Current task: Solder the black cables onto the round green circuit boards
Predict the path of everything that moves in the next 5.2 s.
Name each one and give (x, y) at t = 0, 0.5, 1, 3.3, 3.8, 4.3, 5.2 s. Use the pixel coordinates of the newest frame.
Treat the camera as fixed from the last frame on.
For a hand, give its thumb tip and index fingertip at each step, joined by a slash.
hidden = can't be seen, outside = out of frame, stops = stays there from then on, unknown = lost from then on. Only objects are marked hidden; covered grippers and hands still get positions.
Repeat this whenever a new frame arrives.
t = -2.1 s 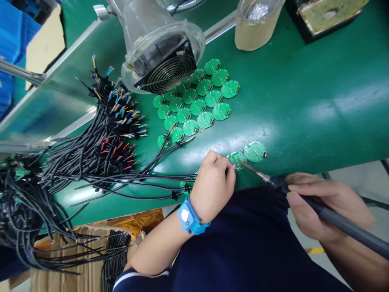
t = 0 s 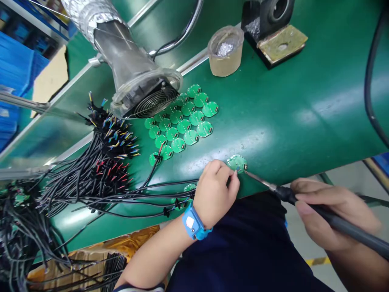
soldering iron: (316, 211) (311, 212) (311, 214) (254, 168) (255, 174) (256, 182) (253, 197)
round green circuit board: (237, 164) (237, 164) (237, 164) (237, 164) (238, 172) (240, 181) (240, 181)
round green circuit board: (225, 173) (225, 173) (225, 173) (225, 173) (228, 183) stops
long black cable: (146, 187) (149, 186) (151, 186) (161, 205) (159, 258) (150, 260) (150, 260)
bunch of long black cables: (134, 200) (134, 200) (134, 200) (142, 210) (142, 264) (117, 260) (117, 260)
short black cable with red wires: (155, 165) (155, 165) (155, 165) (155, 165) (155, 165) (157, 174) (151, 221)
left hand: (235, 174)/(236, 178) (235, 173)/(235, 178) (235, 173)/(235, 178) (176, 205)/(164, 196) (162, 271)/(165, 245) (132, 197)/(137, 192) (170, 210)/(174, 207)
right hand: (295, 202)/(301, 199) (286, 203)/(293, 201) (290, 208)/(291, 214) (238, 181)/(236, 166) unknown

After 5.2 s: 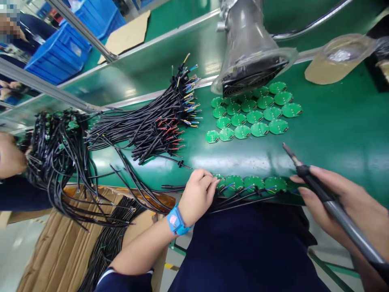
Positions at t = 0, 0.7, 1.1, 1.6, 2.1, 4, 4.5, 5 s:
soldering iron: (331, 203) (297, 184) (289, 184) (286, 180) (285, 182) hidden (305, 158) (304, 170)
short black cable with red wires: (185, 187) (190, 180) stops
short black cable with red wires: hidden hidden hidden hidden hidden (162, 145) (226, 139) (226, 139)
left hand: (218, 183)/(220, 183) (220, 182)/(221, 183) (220, 181)/(220, 183) (220, 182)/(220, 183) (220, 180)/(221, 181) (157, 151)/(161, 143) (202, 152)/(202, 135) (187, 167)/(188, 165)
right hand: (297, 191)/(299, 173) (258, 181)/(259, 179) (259, 182)/(259, 179) (262, 177)/(262, 175) (258, 181)/(257, 176) unknown

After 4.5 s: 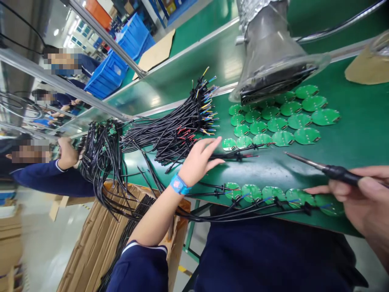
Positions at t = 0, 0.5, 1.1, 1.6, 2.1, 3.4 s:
soldering iron: (340, 174) (339, 188) (351, 195) (345, 196) (344, 194) (362, 194)
left hand: (217, 161)/(217, 144) (202, 174)/(204, 172) (254, 191)/(252, 193) (254, 191)/(252, 193) (253, 190)/(253, 194) (253, 153)/(252, 154)
right hand: (348, 177)/(356, 174) (342, 201)/(341, 194) (310, 188)/(309, 190) (308, 190)/(308, 192) (314, 188)/(312, 188) (343, 185)/(345, 185)

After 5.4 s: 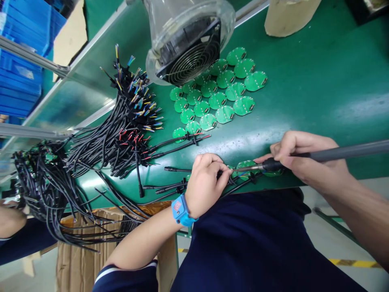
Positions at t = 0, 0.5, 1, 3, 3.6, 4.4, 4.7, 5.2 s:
soldering iron: (313, 157) (312, 156) (312, 156) (355, 163) (357, 165) (354, 164) (353, 166) (352, 163)
short black cable with red wires: (179, 148) (179, 148) (179, 148) (202, 167) (205, 166) stops
left hand: (230, 171)/(229, 172) (231, 171)/(229, 172) (230, 171)/(228, 176) (246, 168)/(247, 171) (252, 167)/(250, 174) stops

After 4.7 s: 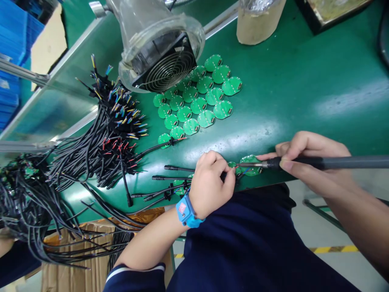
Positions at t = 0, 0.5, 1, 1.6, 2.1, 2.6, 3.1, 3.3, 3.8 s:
soldering iron: (315, 163) (313, 160) (310, 155) (366, 160) (363, 165) (355, 168) (359, 170) (361, 172) (367, 177)
short black cable with red wires: (156, 148) (156, 148) (156, 148) (198, 165) (208, 167) stops
short black cable with red wires: (193, 170) (194, 170) (171, 170) hidden hidden hidden hidden hidden hidden
left hand: (233, 169)/(231, 177) (232, 169)/(230, 176) (213, 161)/(212, 158) (227, 158)/(229, 159) (249, 159)/(249, 162) (249, 159)/(248, 162) (250, 162)/(250, 164) (254, 165)/(252, 166) (255, 166)/(251, 168)
right hand: (278, 164)/(289, 164) (285, 161)/(296, 161) (299, 152)/(315, 151) (340, 155)/(356, 155) (314, 161)/(327, 161) (311, 165)/(324, 164) (325, 166)/(341, 165) (321, 167)/(335, 169) (317, 172)/(334, 173)

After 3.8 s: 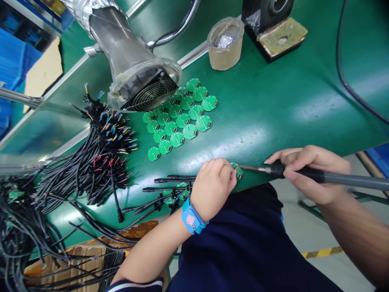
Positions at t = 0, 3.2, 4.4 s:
soldering iron: (315, 175) (228, 134) (230, 137)
bunch of black cables with colored wires: hidden (93, 137) (54, 129)
left hand: (235, 172)/(232, 174) (96, 130)/(95, 124) (69, 127)/(72, 126)
right hand: (282, 173)/(291, 174) (213, 137)/(219, 124) (209, 135)/(208, 121)

